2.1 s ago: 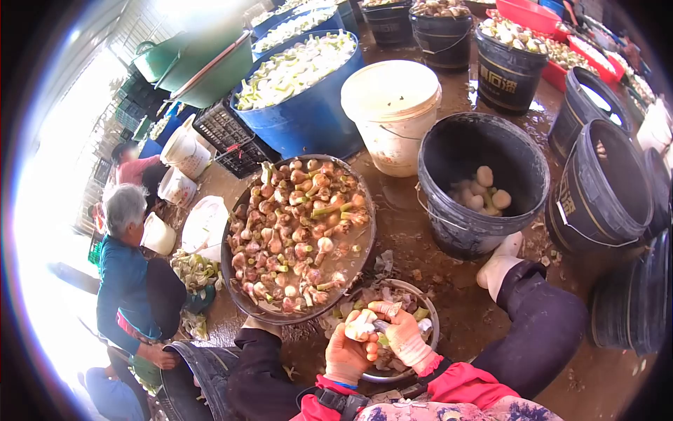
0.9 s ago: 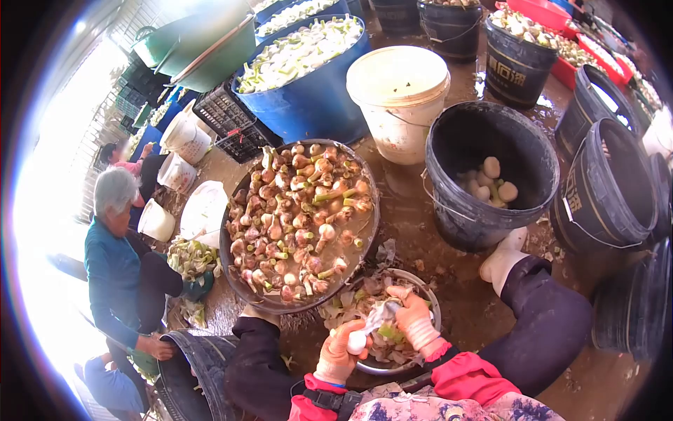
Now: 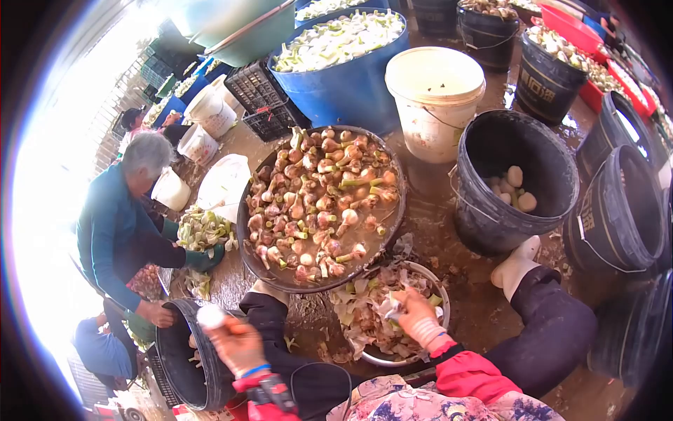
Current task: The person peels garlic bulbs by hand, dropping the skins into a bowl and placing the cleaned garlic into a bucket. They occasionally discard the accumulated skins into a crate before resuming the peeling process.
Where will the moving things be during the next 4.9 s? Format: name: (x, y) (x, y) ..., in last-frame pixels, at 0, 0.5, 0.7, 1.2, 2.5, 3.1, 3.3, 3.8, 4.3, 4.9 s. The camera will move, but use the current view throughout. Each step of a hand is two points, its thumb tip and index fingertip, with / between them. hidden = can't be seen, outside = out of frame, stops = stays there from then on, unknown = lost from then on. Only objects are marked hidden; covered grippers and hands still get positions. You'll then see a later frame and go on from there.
small peeling knife: (392, 306) (391, 303) (391, 301) (389, 297) (395, 306) (410, 299) (402, 305) (433, 281) (394, 324) (389, 312)
garlic bulb: (359, 250) (359, 250) (360, 258) (364, 284) (375, 296) (374, 317) (359, 322) (355, 310) (182, 326) hidden
garlic bulb: hidden hidden hidden hidden (355, 260) (355, 260) (355, 260) (355, 260) (355, 260) (366, 282)
left hand: (206, 329)/(216, 318) (268, 264)/(268, 260) (363, 246)/(350, 243) (350, 284)/(356, 273) (359, 282)/(379, 288) (365, 301)/(376, 303) (354, 312)/(355, 308) (342, 310)/(352, 305) (192, 332)/(200, 311) (366, 260)/(353, 263)
right hand: (396, 311)/(397, 297) (403, 329)/(395, 324) (400, 319)/(386, 307) (393, 300)/(389, 281) (395, 300)/(392, 289) (412, 291)/(411, 283) (405, 303)/(404, 289) (427, 278)/(426, 271) (397, 324)/(393, 313) (391, 312)/(388, 306)

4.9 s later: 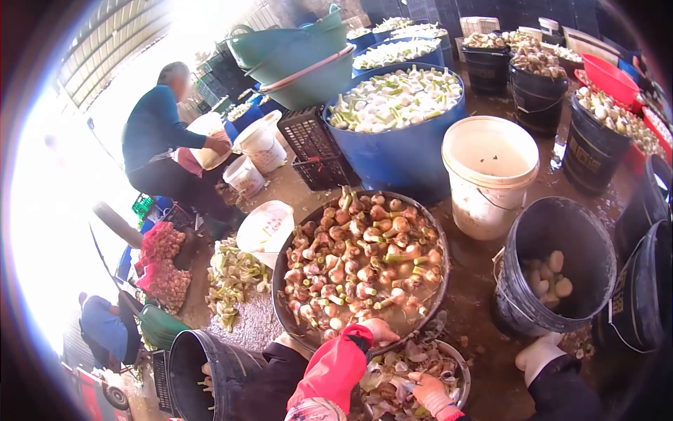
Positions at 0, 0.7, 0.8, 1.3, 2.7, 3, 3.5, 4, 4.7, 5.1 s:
small peeling knife: (410, 386) (415, 389) (416, 390) (415, 387) (403, 397) (402, 392) (456, 372) (405, 402) (412, 374) (416, 387)
garlic bulb: (394, 361) (403, 390) (401, 388) (396, 380) (380, 398) (389, 394) (370, 384) hidden hidden hidden
garlic bulb: hidden hidden hidden hidden hidden hidden hidden hidden (389, 368) (403, 387)
left hand: (399, 337)/(385, 337) (408, 403)/(407, 379) (398, 393)/(394, 371) (397, 386)/(401, 377) (383, 398)/(383, 389) (391, 394)/(391, 388) (351, 386)/(359, 381) (312, 344)/(320, 343) (394, 378)/(385, 340) (412, 399)/(409, 377)
right hand: (413, 387)/(410, 380) (411, 385)/(412, 373) (414, 387)/(412, 375) (414, 385)/(413, 373) (407, 395)/(405, 384) (404, 394)/(401, 380) (446, 371)/(451, 355) (405, 400)/(399, 395) (413, 372)/(413, 357) (416, 387)/(413, 370)

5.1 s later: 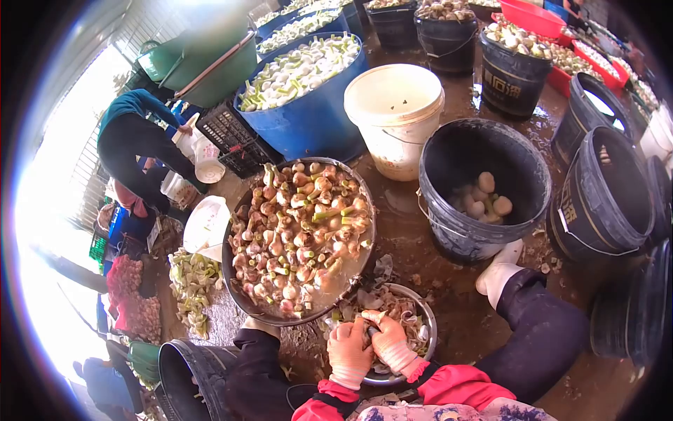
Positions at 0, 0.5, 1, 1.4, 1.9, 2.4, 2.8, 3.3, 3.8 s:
small peeling knife: (372, 330) (371, 331) (367, 339) (373, 337) (366, 347) (366, 343) (374, 331) (364, 345) (375, 329)
garlic bulb: (359, 333) (350, 334) (348, 336) (354, 340) (341, 350) (346, 350) (357, 347) (346, 354) (345, 346)
left hand: (372, 343)/(360, 321) (349, 344)/(346, 325) (329, 326)/(345, 325) (341, 340)/(343, 329) (340, 358)/(343, 333) (347, 360)/(350, 338) (347, 343)/(349, 341) (356, 356)/(337, 330) (329, 336)/(348, 330)
right hand: (373, 330)/(364, 314) (365, 333)/(359, 325) (362, 335)/(359, 332) (364, 332)/(362, 332) (359, 344)/(356, 345) (362, 338)/(357, 321) (367, 334)/(367, 325) (360, 344)/(354, 331) (369, 322)/(364, 310)

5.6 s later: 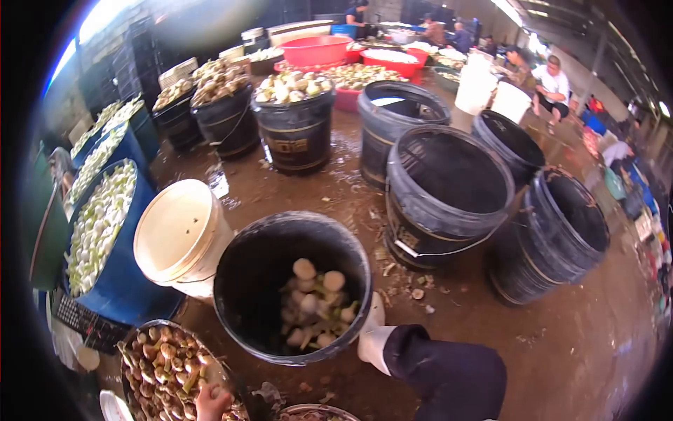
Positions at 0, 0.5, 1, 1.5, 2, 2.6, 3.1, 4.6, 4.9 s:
garlic bulb: hidden hidden hidden outside outside outside outside outside (262, 297)

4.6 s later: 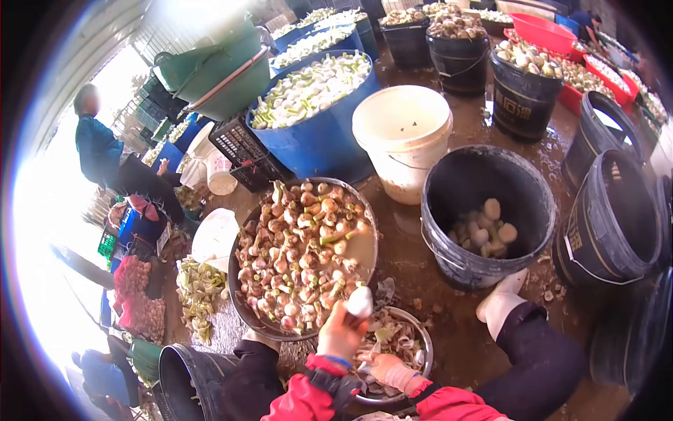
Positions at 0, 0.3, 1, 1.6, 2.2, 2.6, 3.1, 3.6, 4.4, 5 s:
small peeling knife: (365, 366) (367, 361) (372, 346) (387, 332) (368, 355) (380, 352) (364, 360) (356, 367) (372, 366) (368, 347)
garlic bulb: (360, 302) (479, 192) hidden hidden hidden hidden hidden hidden hidden hidden
garlic bulb: hidden hidden hidden (344, 310) (354, 359) (359, 357) (346, 354) (343, 346) (339, 330) hidden
left hand: (338, 304)/(352, 300) (380, 226)/(388, 220) (377, 256)/(371, 272) (320, 296)/(340, 299) (368, 367)/(344, 339) (361, 362)/(336, 337) (328, 342)/(341, 334) (342, 343)/(341, 338) (338, 324)/(340, 322) (364, 262)/(355, 256)
right hand: (373, 370)/(359, 360) (370, 355)/(366, 347) (368, 343)/(368, 336) (385, 327)/(377, 324) (366, 352)/(361, 339) (380, 353)/(370, 338) (362, 359)/(358, 353) (355, 367)/(352, 362) (369, 365)/(369, 360) (372, 350)/(365, 339)

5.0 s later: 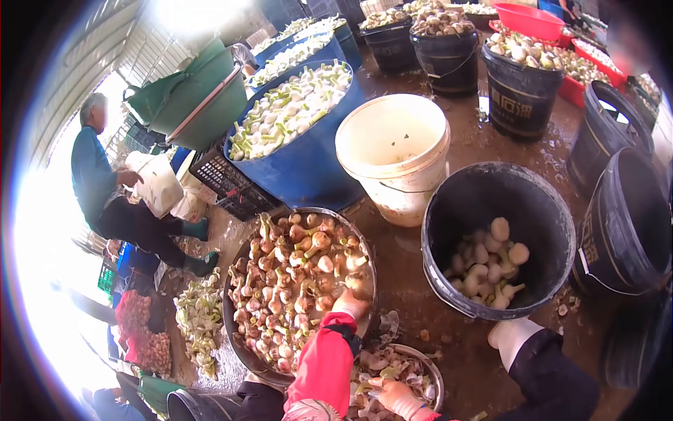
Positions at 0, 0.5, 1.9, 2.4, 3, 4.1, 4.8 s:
small peeling knife: (373, 392) (382, 385) (378, 397) (369, 408) (379, 402) (379, 402) (365, 403)
garlic bulb with long green stalk: (356, 283) (366, 386) (361, 405) (352, 397) (334, 417) (342, 418) (357, 418)
left hand: (363, 300)/(353, 293) (353, 373)/(361, 362) (334, 411)/(355, 399) (340, 414)/(342, 396) (319, 416)/(324, 403) (336, 417)/(332, 411) (361, 416)/(360, 409)
right hand: (377, 394)/(370, 382) (381, 380)/(372, 368) (374, 397)/(369, 390) (362, 407)/(358, 398) (382, 399)/(377, 386) (374, 404)/(370, 393) (361, 408)/(359, 390)

